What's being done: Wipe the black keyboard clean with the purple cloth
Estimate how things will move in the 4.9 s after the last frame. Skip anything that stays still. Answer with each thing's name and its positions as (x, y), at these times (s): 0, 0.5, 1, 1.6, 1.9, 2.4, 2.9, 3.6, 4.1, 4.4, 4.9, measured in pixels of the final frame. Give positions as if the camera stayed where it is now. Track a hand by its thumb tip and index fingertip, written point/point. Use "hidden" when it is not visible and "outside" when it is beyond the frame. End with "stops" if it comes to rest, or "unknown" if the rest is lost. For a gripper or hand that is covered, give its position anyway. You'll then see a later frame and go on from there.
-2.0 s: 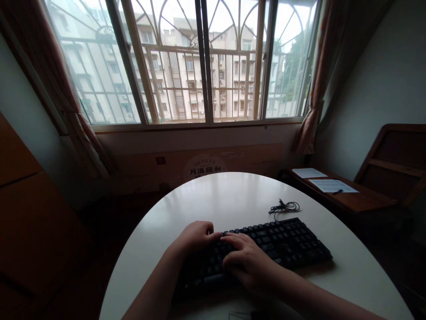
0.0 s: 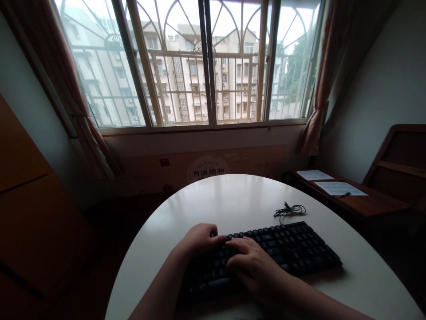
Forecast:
purple cloth: hidden hidden hidden (241, 252) (243, 255) (246, 261) hidden hidden hidden hidden hidden
right hand: (236, 270)/(228, 273) (237, 272)/(227, 274) (242, 273)/(236, 278) (253, 261)/(241, 264) (248, 274)/(237, 274) (248, 271)/(239, 262) (247, 275)/(249, 285) (241, 267)/(244, 277) (246, 272)/(248, 280) (245, 272)/(242, 274) (243, 269)/(241, 272)

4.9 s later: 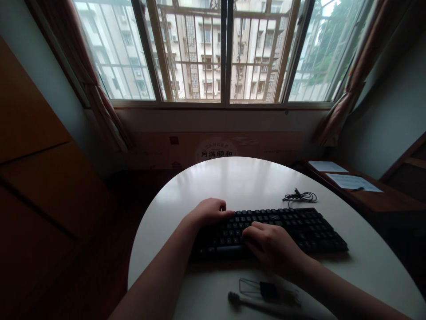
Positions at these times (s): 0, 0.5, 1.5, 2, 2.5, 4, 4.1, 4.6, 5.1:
right hand: (249, 240)/(246, 242) (248, 243)/(243, 244) (247, 238)/(246, 245) (250, 241)/(251, 249) (251, 241)/(249, 247) (255, 241)/(254, 247) (256, 241)/(254, 247) (254, 238)/(252, 244) (259, 228)/(253, 222)

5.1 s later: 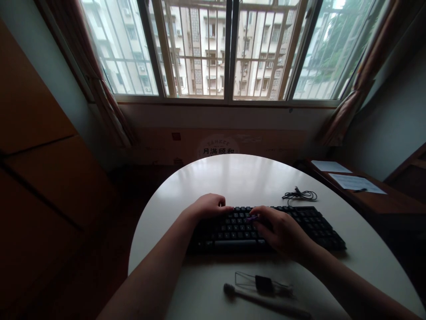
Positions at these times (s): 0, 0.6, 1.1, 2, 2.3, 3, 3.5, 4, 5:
purple cloth: (254, 217) (261, 207) (261, 214) (266, 197) (256, 217) (256, 213) (240, 207) (241, 202) (256, 202)
left hand: (233, 210)/(224, 211) (248, 210)/(249, 201) (255, 222)/(261, 192) (238, 201)/(240, 198) (238, 207)/(240, 204) (253, 212)/(250, 213) (241, 188)/(237, 191) (240, 189)/(247, 184) (247, 197)/(253, 192)
right hand: (256, 223)/(251, 217) (264, 213)/(264, 214) (266, 210)/(268, 212) (270, 204)/(265, 199) (259, 235)/(251, 232) (264, 217)/(266, 211) (260, 226)/(267, 236) (253, 249)/(256, 250) (266, 206)/(258, 202)

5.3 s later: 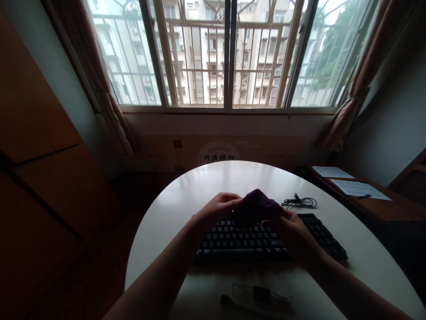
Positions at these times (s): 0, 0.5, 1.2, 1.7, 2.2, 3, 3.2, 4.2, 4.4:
purple cloth: (256, 208) (252, 212) (254, 207) (254, 210) (255, 214) (265, 222) (266, 222) (263, 219) (263, 219)
left hand: (246, 200)/(245, 210) (242, 196)/(243, 204) (243, 194)/(244, 194) (243, 197)/(243, 192) (250, 203)/(249, 198) (257, 217)/(258, 213) (255, 214)/(257, 214) (251, 230)/(259, 197) (251, 220)/(257, 194)
right hand: (267, 210)/(259, 208) (271, 206)/(264, 206) (278, 203)/(271, 200) (272, 203)/(269, 202) (264, 209)/(257, 201) (273, 209)/(271, 211) (276, 209)/(275, 211) (276, 204)/(269, 205) (277, 202)/(270, 202)

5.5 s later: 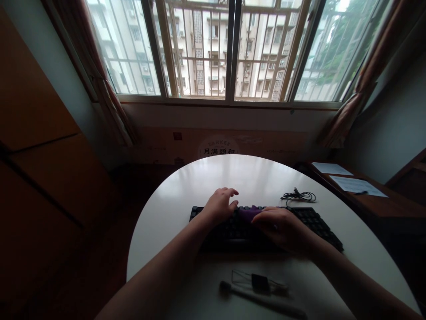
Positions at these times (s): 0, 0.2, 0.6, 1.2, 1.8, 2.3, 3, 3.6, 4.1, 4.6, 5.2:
left hand: (237, 202)/(239, 195) (238, 206)/(240, 200) (241, 208)/(241, 208) stops
right hand: (260, 226)/(252, 224) (256, 238)/(246, 240) (252, 236)/(243, 241) (254, 234)/(247, 239) (255, 231)/(253, 236) (270, 214)/(267, 214) (258, 234)/(255, 232) (256, 232)/(255, 236) (254, 235)/(256, 238) (254, 236)/(254, 238) (252, 235)/(252, 236)

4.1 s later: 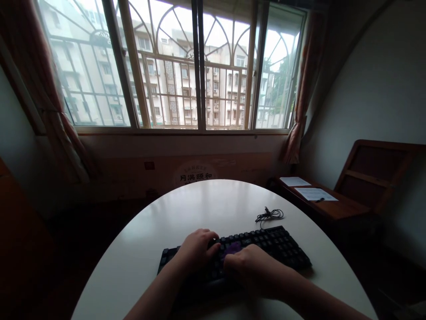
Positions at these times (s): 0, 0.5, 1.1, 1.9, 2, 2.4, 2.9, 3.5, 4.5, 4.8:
purple cloth: (233, 250) (232, 251) (231, 249) (232, 248) (231, 247) (232, 248) (232, 249) (232, 248) (243, 243) (258, 221)
right hand: (234, 275)/(236, 279) (234, 277)/(234, 279) (232, 276)/(232, 277) (232, 276)/(231, 277) (231, 276)/(230, 275) (231, 277)/(230, 274) (232, 278)/(233, 277) (230, 284)/(233, 276) (252, 237)/(246, 237) (259, 227)/(249, 205)

